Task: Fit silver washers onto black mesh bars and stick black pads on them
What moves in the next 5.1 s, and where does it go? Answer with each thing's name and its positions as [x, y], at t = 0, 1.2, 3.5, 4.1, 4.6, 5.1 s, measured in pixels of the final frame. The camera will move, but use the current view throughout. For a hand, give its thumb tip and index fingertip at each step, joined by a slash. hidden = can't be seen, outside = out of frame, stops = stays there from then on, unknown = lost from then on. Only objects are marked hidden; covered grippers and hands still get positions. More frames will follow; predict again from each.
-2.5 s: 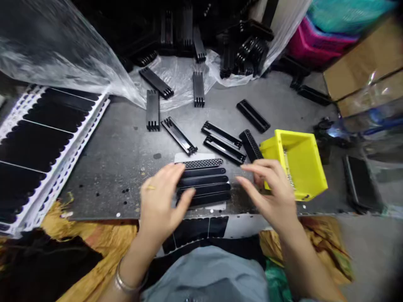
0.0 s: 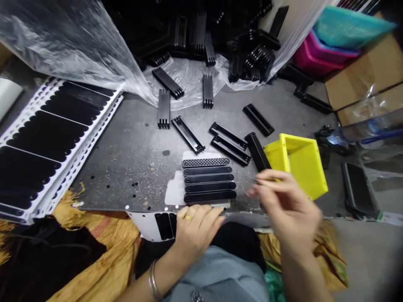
black mesh bar: [188, 135] [188, 135] [175, 172] [197, 191] [203, 198] [198, 194]
black mesh bar: [229, 136] [229, 136] [214, 144] [198, 154] [198, 154] [201, 158]
black mesh bar: [231, 150] [231, 150] [231, 150] [234, 159] [238, 156] [238, 156]
white backing sheet with black pads: [183, 225] [199, 223] stops
black adhesive pad: [259, 191] [202, 160] hidden hidden hidden hidden
left hand: [218, 214]/[218, 210] [182, 160]/[183, 166] unknown
right hand: [262, 188]/[260, 184] [227, 158]/[222, 152] [187, 174]/[186, 165] [249, 173]/[236, 164] [216, 201]/[210, 196] [220, 201]/[212, 193]

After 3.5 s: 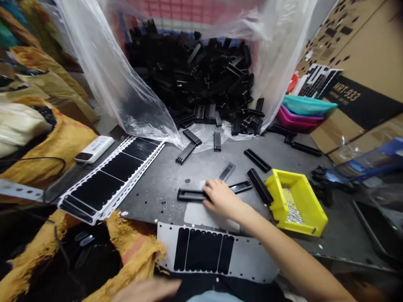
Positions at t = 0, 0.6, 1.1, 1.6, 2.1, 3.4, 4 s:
black mesh bar: [194, 195] [212, 210] [217, 216] [213, 212] [220, 219] stops
black mesh bar: [224, 174] [212, 182] [212, 182] [215, 185] [219, 212] stops
black mesh bar: [238, 188] [242, 188] [244, 185] [244, 185] [244, 185] [221, 204] [220, 204]
black mesh bar: [259, 186] [259, 186] [259, 186] [259, 186] [259, 186] [219, 198] [219, 198]
black mesh bar: [257, 160] [257, 160] [257, 160] [257, 160] [257, 160] [257, 160] [217, 189]
right hand: [204, 197]/[203, 190] [251, 196]/[241, 189] [227, 218]/[222, 216] [230, 219]/[223, 213] [242, 202]/[237, 200] [230, 172]/[227, 175] [215, 187]/[211, 186]

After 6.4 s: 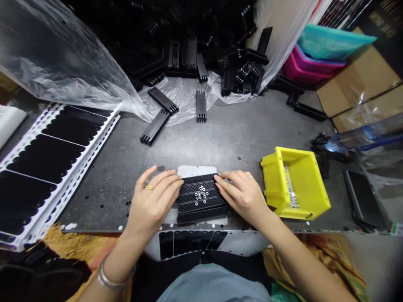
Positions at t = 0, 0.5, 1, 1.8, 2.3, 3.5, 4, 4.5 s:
left hand: [181, 188]/[185, 184] [171, 197]/[178, 186] [194, 192]/[204, 189] [178, 202]/[183, 192] [176, 204]/[185, 194] [171, 209]/[180, 203] [174, 210]/[181, 204] [176, 201]/[178, 201]
right hand: [219, 183]/[215, 177] [219, 186]/[214, 177] [216, 190]/[214, 188] [224, 194]/[222, 184] [223, 193]/[221, 186] [223, 207]/[222, 192] [222, 208]/[223, 194] [219, 209]/[223, 197]

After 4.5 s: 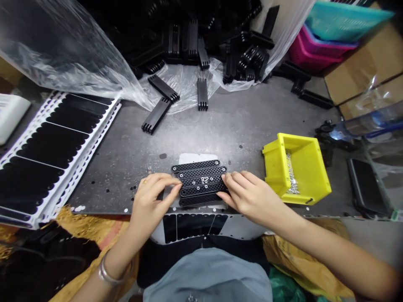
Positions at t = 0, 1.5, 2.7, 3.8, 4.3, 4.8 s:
left hand: [178, 185]/[180, 185] [190, 188]/[196, 184] [182, 203]/[185, 197] stops
right hand: [220, 193]/[224, 183] [218, 191]/[217, 193] [237, 204]/[230, 198] [230, 204]/[230, 202] [223, 206]/[226, 204] [230, 207]/[226, 200]

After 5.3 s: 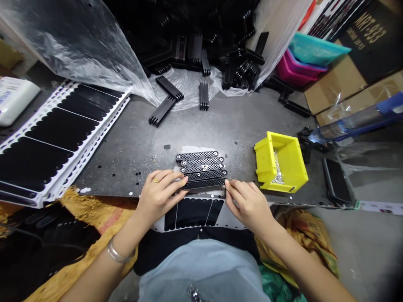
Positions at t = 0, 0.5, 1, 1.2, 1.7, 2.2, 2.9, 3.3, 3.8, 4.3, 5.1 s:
white backing sheet with black pads: [201, 214] [201, 214] [201, 214] [201, 214] [201, 214] [212, 214] [206, 216] [200, 211] [193, 206] [193, 206] [206, 213]
pinch of silver washers: [205, 168] [205, 168] [205, 168] [205, 168] [241, 173] hidden hidden hidden hidden hidden hidden
black adhesive pad: hidden hidden hidden hidden hidden hidden [219, 217] [247, 197] [197, 188] [199, 186] [202, 185]
left hand: [185, 187]/[187, 182] [185, 188]/[188, 181] [187, 183]/[192, 160] [189, 183]/[192, 160] [266, 201]/[251, 167] [215, 209]/[221, 198] [213, 203]/[214, 208] [207, 201]/[208, 198] [178, 186]/[183, 187] [183, 184]/[183, 189] [211, 208]/[217, 198]
right hand: [227, 191]/[224, 186] [237, 186]/[229, 183] [188, 196]/[183, 190] [189, 198]/[186, 191] [247, 162]/[230, 157] [262, 193]/[257, 183] [228, 225]/[226, 223] [247, 199]/[248, 189] [196, 192]/[190, 189] [206, 189]/[201, 184] [241, 203]/[236, 203]

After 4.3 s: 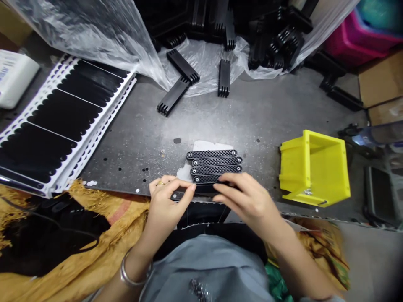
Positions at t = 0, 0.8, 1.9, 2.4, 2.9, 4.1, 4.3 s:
white backing sheet with black pads: [205, 213] [215, 215] [205, 210] [205, 210] [205, 210] [221, 220] [219, 215]
black adhesive pad: hidden [239, 221] [206, 180] [208, 179] [216, 177] stops
black adhesive pad: hidden hidden hidden hidden hidden [230, 218] [242, 230]
left hand: [193, 186]/[193, 190] [223, 216]/[232, 205] [186, 179]/[190, 180] [192, 177]/[191, 183] [192, 179]/[188, 183] [217, 211]/[223, 214] [207, 202]/[212, 202]
right hand: [220, 196]/[214, 188] [258, 214]/[252, 213] [205, 188]/[201, 185] [218, 186]/[214, 178] [241, 180]/[238, 179] [227, 224]/[230, 215] [256, 227]/[261, 230]

